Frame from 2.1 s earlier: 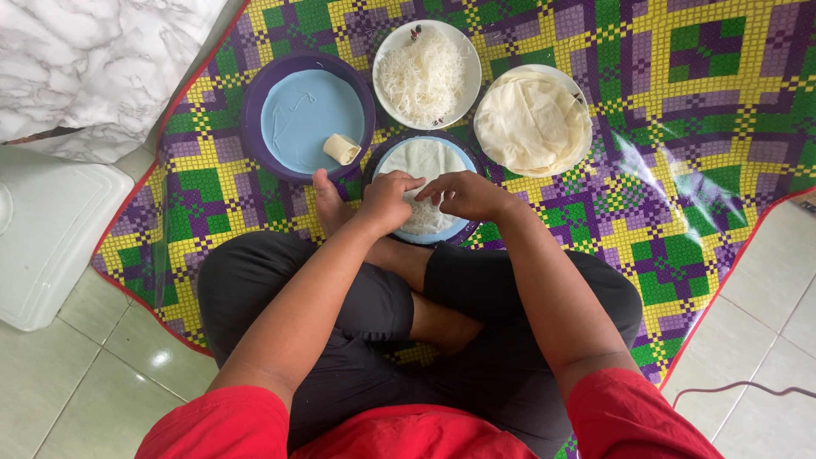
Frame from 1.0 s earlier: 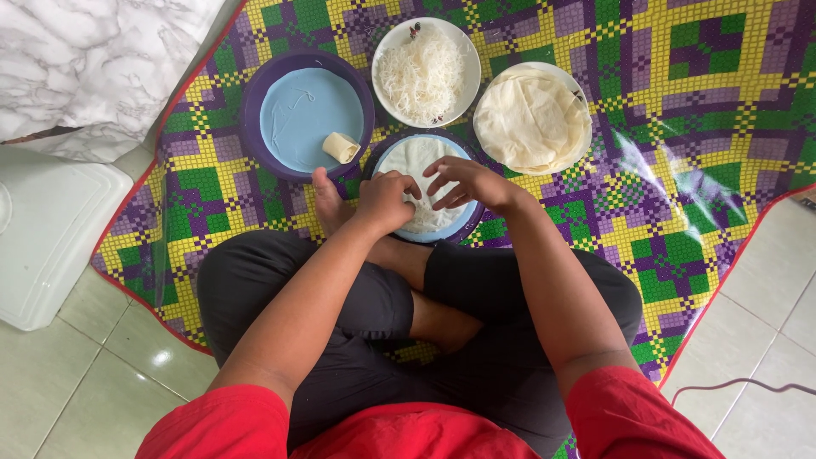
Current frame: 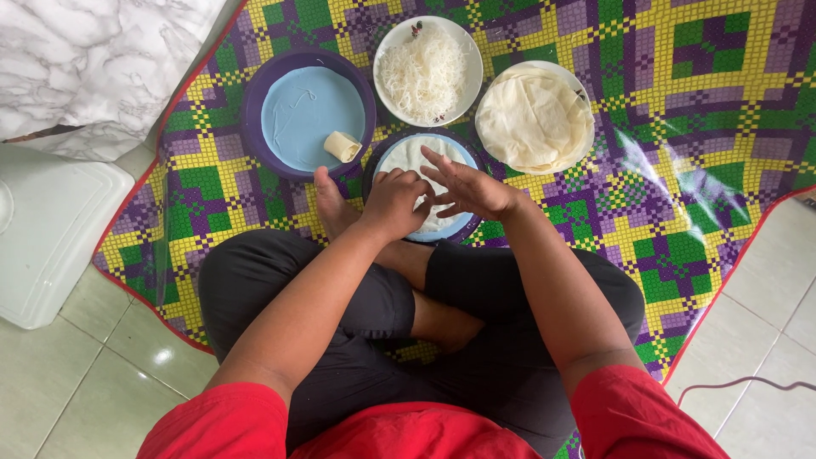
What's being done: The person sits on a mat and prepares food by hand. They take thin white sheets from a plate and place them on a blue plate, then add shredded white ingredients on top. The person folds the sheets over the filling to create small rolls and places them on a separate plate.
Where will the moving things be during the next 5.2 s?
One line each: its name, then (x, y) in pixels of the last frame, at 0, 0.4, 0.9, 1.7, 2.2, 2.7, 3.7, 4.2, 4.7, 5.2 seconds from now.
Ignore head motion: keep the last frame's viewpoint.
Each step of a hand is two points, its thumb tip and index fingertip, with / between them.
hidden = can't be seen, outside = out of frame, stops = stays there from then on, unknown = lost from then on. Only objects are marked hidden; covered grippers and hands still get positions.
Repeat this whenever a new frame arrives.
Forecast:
left hand: (435, 203)/(423, 199) (442, 206)/(424, 197) (447, 210)/(437, 206) (422, 206)/(423, 196) (407, 222)/(411, 206) (407, 220)/(412, 208) (398, 227)/(403, 231) (395, 227)/(402, 224) (397, 237)/(401, 219) (398, 262)/(396, 236)
right hand: (445, 155)/(425, 148) (444, 152)/(422, 147) (452, 144)/(424, 143) (433, 169)/(432, 168) (429, 236)/(427, 205) (432, 227)/(435, 212) (435, 228)/(433, 223) (448, 227)/(441, 215) (442, 236)/(440, 217) (442, 252)/(455, 226)

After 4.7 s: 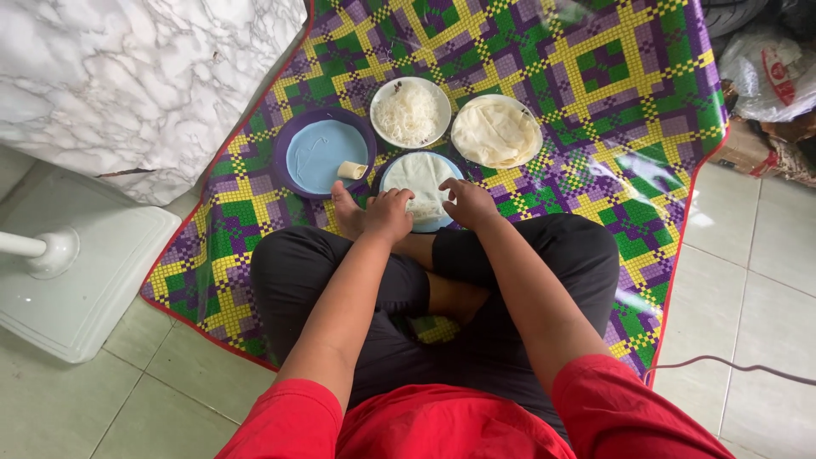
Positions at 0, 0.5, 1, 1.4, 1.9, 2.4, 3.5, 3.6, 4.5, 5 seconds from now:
pinch of shredded white strands: hidden hidden hidden hidden hidden hidden (413, 100) (413, 98) (416, 83) (413, 102)
left hand: (410, 214)/(411, 199) (416, 211)/(411, 194) (408, 190)/(397, 181) (407, 174)/(398, 166) (400, 128)/(396, 126) (400, 101)/(400, 93) (392, 94)/(394, 103) (393, 95)/(395, 104) (391, 83)/(398, 96) (390, 73)/(392, 86)
right hand: (445, 205)/(442, 191) (448, 199)/(454, 178) (460, 181)/(476, 161) (470, 171)/(482, 157) (441, 150)/(443, 141) (430, 107)/(430, 97) (414, 99)/(415, 96) (415, 97)/(416, 96) (418, 80)/(420, 81) (412, 101)/(417, 100)

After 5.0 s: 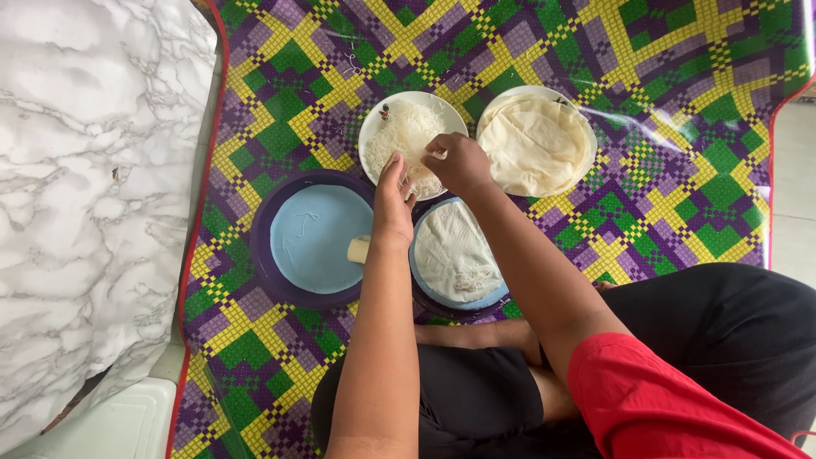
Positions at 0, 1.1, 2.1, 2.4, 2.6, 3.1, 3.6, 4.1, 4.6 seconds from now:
pinch of shredded white strands: (425, 158) (424, 128) (426, 132) (421, 121) (420, 114) (417, 115) (423, 132) (423, 140) (407, 157)
left hand: (399, 153)/(394, 151) (399, 152)/(410, 147) (383, 151)/(382, 140) (416, 158)/(392, 140) (425, 166)/(395, 132) (410, 151)/(391, 124) (404, 160)/(386, 140) (378, 148)/(382, 145) (382, 142)/(380, 136)
right hand: (424, 158)/(429, 152) (433, 110)/(439, 108) (428, 134)/(431, 121) (424, 120)/(426, 106) (422, 111)/(425, 98) (422, 116)/(422, 110) (431, 130)/(425, 124) (431, 140)/(425, 131) (409, 158)/(409, 149)

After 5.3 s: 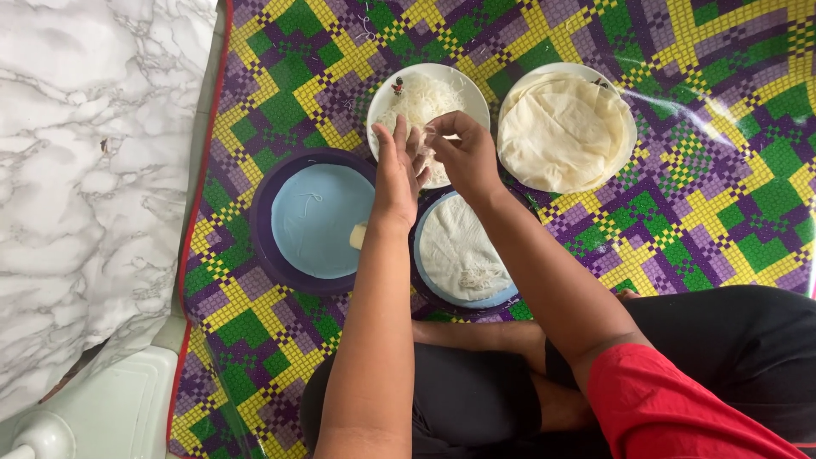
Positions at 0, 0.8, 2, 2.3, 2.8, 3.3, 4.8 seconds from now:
pinch of shredded white strands: (427, 136) (436, 120) (500, 308) (488, 304) (491, 304) (494, 298) (487, 305)
left hand: (370, 125)/(397, 112) (400, 145)/(388, 109) (464, 294)/(466, 271) (458, 303)/(466, 276) (471, 297)/(476, 283) (468, 290)/(470, 271) (504, 262)/(477, 243)
right hand: (430, 133)/(430, 131) (442, 115)/(442, 114) (511, 298)/(505, 293) (509, 304)/(495, 300) (520, 313)/(497, 298) (519, 296)/(498, 281) (501, 301)/(502, 298)

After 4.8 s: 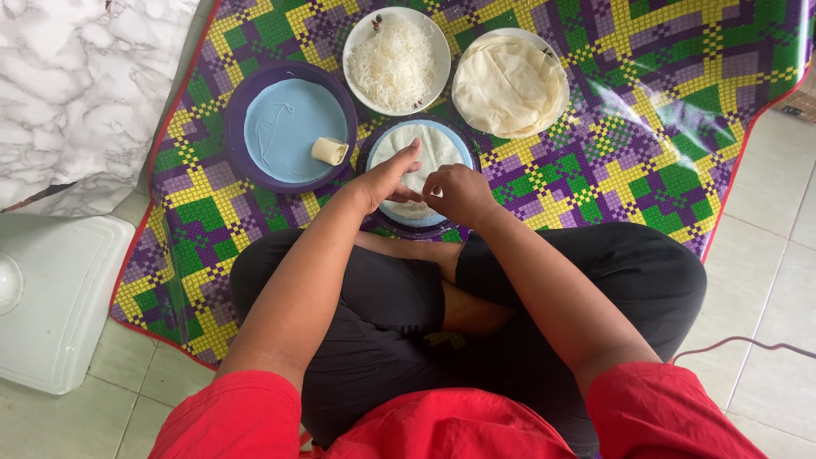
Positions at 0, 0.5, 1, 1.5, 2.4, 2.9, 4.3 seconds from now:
left hand: (421, 136)/(414, 146) (416, 144)/(412, 152) (412, 129)/(409, 140) (413, 129)/(410, 135) (389, 115)/(412, 136) (393, 118)/(412, 138) (402, 126)/(415, 144)
right hand: (425, 197)/(427, 195) (432, 199)/(431, 196) (440, 198)/(426, 191) (448, 192)/(429, 185) (433, 199)/(412, 199) (437, 201)/(425, 204) (440, 202)/(425, 202)

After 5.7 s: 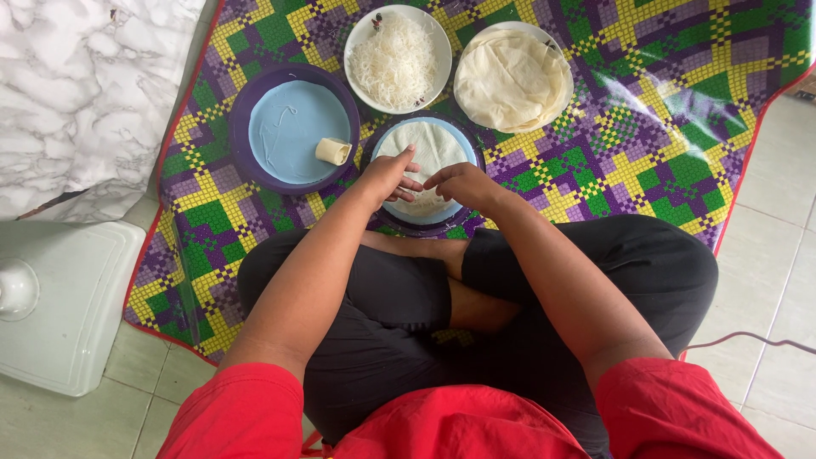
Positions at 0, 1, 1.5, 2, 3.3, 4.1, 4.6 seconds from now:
left hand: (415, 146)/(420, 169) (417, 150)/(417, 172) (413, 143)/(415, 162) (411, 142)/(410, 159) (308, 76)/(387, 51) (426, 125)/(463, 94) (459, 186)/(471, 127)
right hand: (445, 195)/(425, 185) (443, 196)/(432, 190) (448, 218)/(428, 196) (449, 207)/(436, 194) (411, 172)/(413, 165) (473, 101)/(443, 114) (458, 113)/(447, 146)

